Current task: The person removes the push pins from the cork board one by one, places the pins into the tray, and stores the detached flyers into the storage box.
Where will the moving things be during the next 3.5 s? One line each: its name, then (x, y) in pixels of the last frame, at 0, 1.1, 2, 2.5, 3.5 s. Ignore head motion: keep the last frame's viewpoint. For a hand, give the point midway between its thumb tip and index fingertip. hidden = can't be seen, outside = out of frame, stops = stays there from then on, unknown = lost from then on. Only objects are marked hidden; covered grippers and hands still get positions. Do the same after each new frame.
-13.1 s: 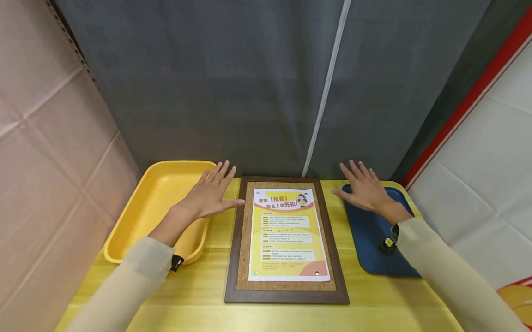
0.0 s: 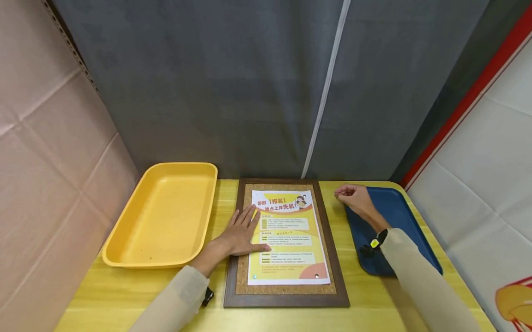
small metallic push pin: (336, 195) (361, 207) (359, 207) (360, 208) hidden
right hand: (338, 196) (364, 209) (363, 209) (358, 202) (320, 194)

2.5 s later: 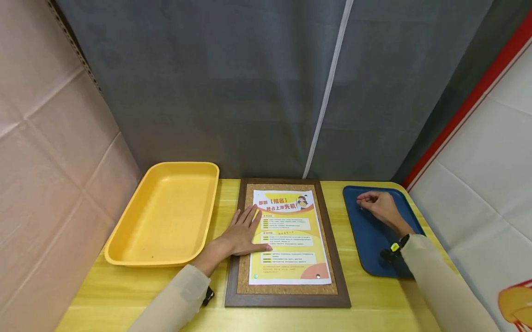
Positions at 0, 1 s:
right hand: (360, 202) (321, 194)

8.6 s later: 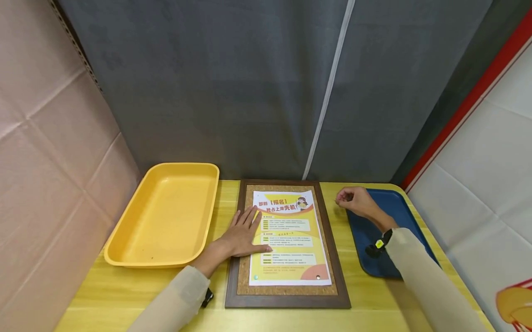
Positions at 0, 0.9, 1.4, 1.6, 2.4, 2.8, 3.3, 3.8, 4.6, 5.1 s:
small metallic push pin: (337, 202) (360, 209) (365, 214) stops
right hand: (338, 203) (362, 211) (368, 216) (368, 217) (368, 215) (356, 215) (337, 218) (315, 225) (287, 244) (275, 257)

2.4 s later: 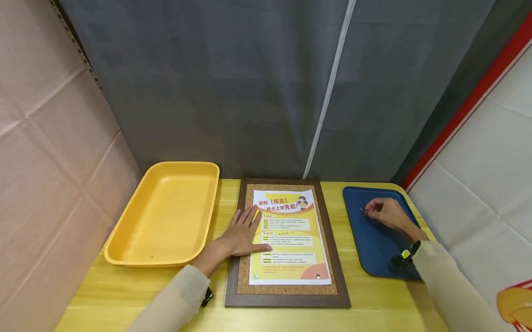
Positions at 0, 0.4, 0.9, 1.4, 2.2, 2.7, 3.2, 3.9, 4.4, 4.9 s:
right hand: (369, 214) (357, 214) (337, 217) (315, 225) (287, 244) (275, 257) (262, 273) (257, 279) stops

